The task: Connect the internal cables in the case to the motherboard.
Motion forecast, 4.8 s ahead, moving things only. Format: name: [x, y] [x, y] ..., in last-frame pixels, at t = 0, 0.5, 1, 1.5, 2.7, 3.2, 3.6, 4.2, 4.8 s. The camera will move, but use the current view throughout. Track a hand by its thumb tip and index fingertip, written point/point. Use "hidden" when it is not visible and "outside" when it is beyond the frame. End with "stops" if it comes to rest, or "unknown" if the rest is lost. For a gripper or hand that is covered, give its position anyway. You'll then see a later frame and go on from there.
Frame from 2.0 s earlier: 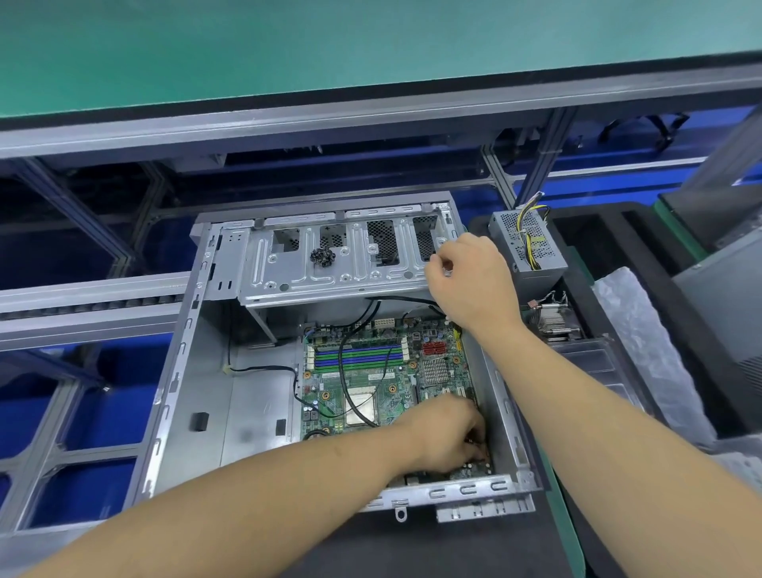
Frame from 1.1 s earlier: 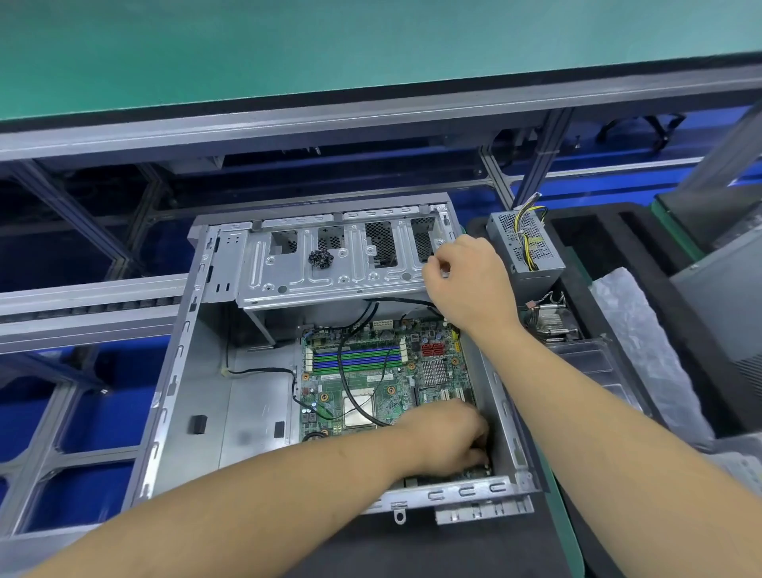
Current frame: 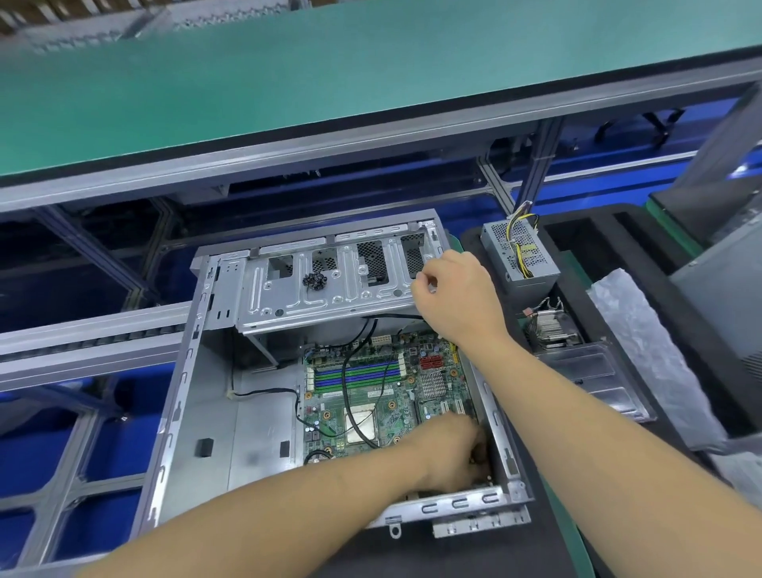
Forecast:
left hand: [477, 463]/[463, 466] [478, 462]/[472, 453] [481, 460]/[478, 451] [484, 462]/[478, 453] [478, 458]/[471, 459] [478, 457]/[473, 456] [479, 453]/[473, 455] [471, 459]/[465, 461] [480, 466]/[476, 461]
right hand: [423, 274]/[434, 297] [424, 275]/[434, 297] [424, 277]/[438, 300] [424, 276]/[436, 300] [423, 276]/[439, 299] [424, 277]/[434, 300] [424, 277]/[435, 301] [447, 287]/[436, 276] [454, 305]/[448, 294]

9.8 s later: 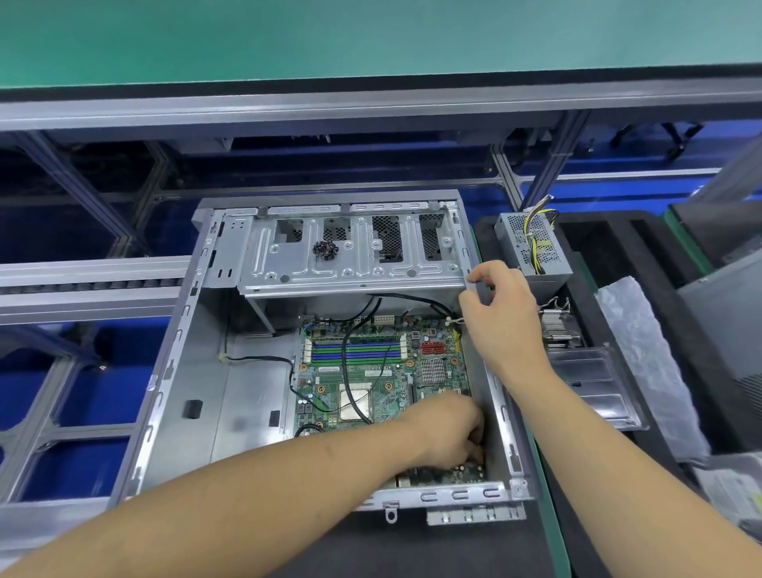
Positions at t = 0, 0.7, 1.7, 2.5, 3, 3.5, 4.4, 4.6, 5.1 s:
right hand: [468, 293]/[465, 281] [468, 293]/[466, 278] [468, 292]/[468, 280] [502, 385]/[489, 380] [491, 399]/[483, 401] [485, 401]/[483, 408] stops

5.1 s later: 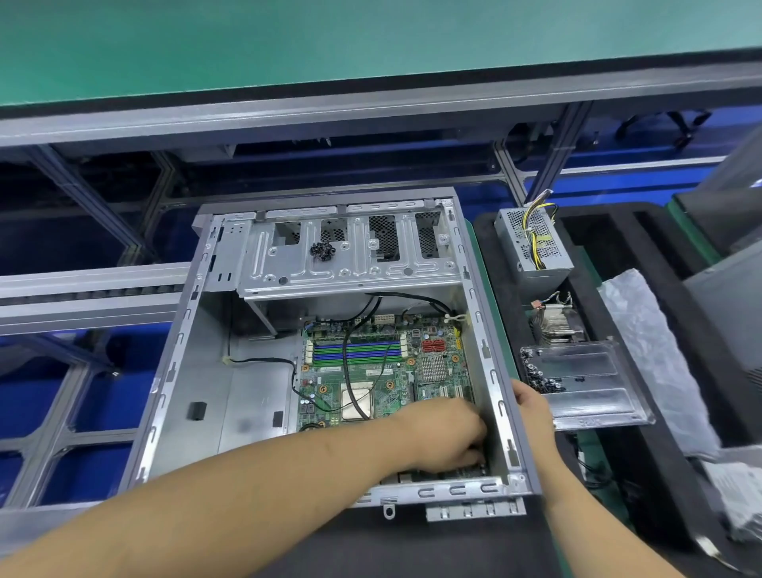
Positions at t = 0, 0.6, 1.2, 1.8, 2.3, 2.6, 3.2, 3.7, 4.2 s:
left hand: [482, 451]/[473, 440] [473, 451]/[469, 439] [470, 448]/[467, 439] [480, 450]/[468, 447] [472, 448]/[468, 444] [469, 447]/[470, 444] [478, 446]/[463, 445] [468, 445]/[463, 444] [480, 463]/[476, 442]
right hand: [488, 403]/[485, 405] [468, 270]/[468, 248] [442, 289]/[450, 256] [438, 292]/[450, 258] stops

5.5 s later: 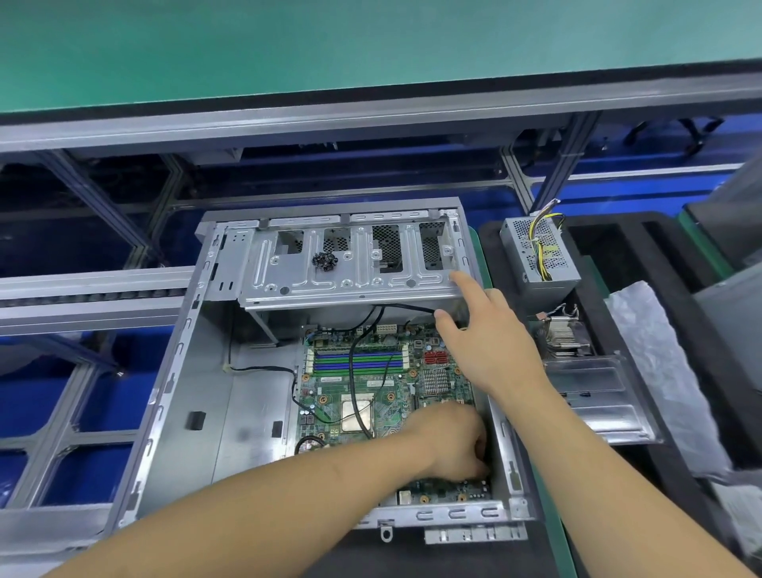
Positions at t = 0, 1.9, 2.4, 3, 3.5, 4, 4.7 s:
thick black cable: [352, 392] [353, 396] [353, 392] [355, 389] [353, 403] [428, 356] [456, 371]
thin black and green wire: [294, 398] [294, 398] [294, 398] [294, 398] [300, 403] [299, 390] [273, 368]
left hand: [478, 458]/[462, 455] [483, 462]/[474, 459] [469, 459]/[459, 458] [477, 470]/[464, 457] [320, 374]/[330, 376] [368, 421]/[356, 411] [302, 358]/[292, 368]
right hand: [441, 309]/[453, 272] [441, 308]/[453, 272] [442, 307]/[454, 271] [442, 307]/[452, 270] [370, 364]/[391, 381] [408, 351]/[412, 377] [454, 343]/[433, 360]

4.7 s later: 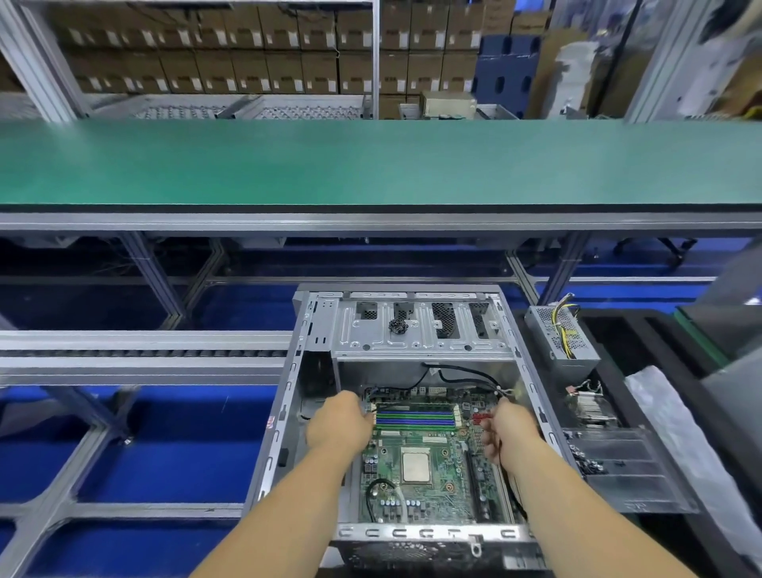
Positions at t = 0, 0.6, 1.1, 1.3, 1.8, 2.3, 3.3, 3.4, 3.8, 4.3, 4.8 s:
thick black cable: [500, 435] [498, 432] [523, 405] stops
thin black and green wire: [345, 417] [349, 415] [349, 412] [345, 407] [347, 401] [343, 403] [347, 403] [348, 402] [368, 405] [361, 411] [364, 403]
left hand: [368, 411]/[359, 419] [368, 404]/[365, 412] [367, 402]/[363, 414] [365, 389]/[356, 416] [377, 396]/[362, 382] [372, 402]/[364, 398] [385, 407]/[377, 393] [386, 406]/[377, 395] [398, 388]/[390, 412] [380, 405]/[389, 407] [411, 412]/[411, 434]
right hand: [499, 407]/[482, 420] [500, 403]/[490, 394] [453, 412]/[463, 408] [448, 402]/[452, 385] [425, 391]/[431, 394] [411, 383]/[413, 390] [402, 391]/[397, 385] [407, 389]/[398, 379] [407, 401]/[432, 427] [378, 490]/[378, 496] [376, 503]/[381, 510]

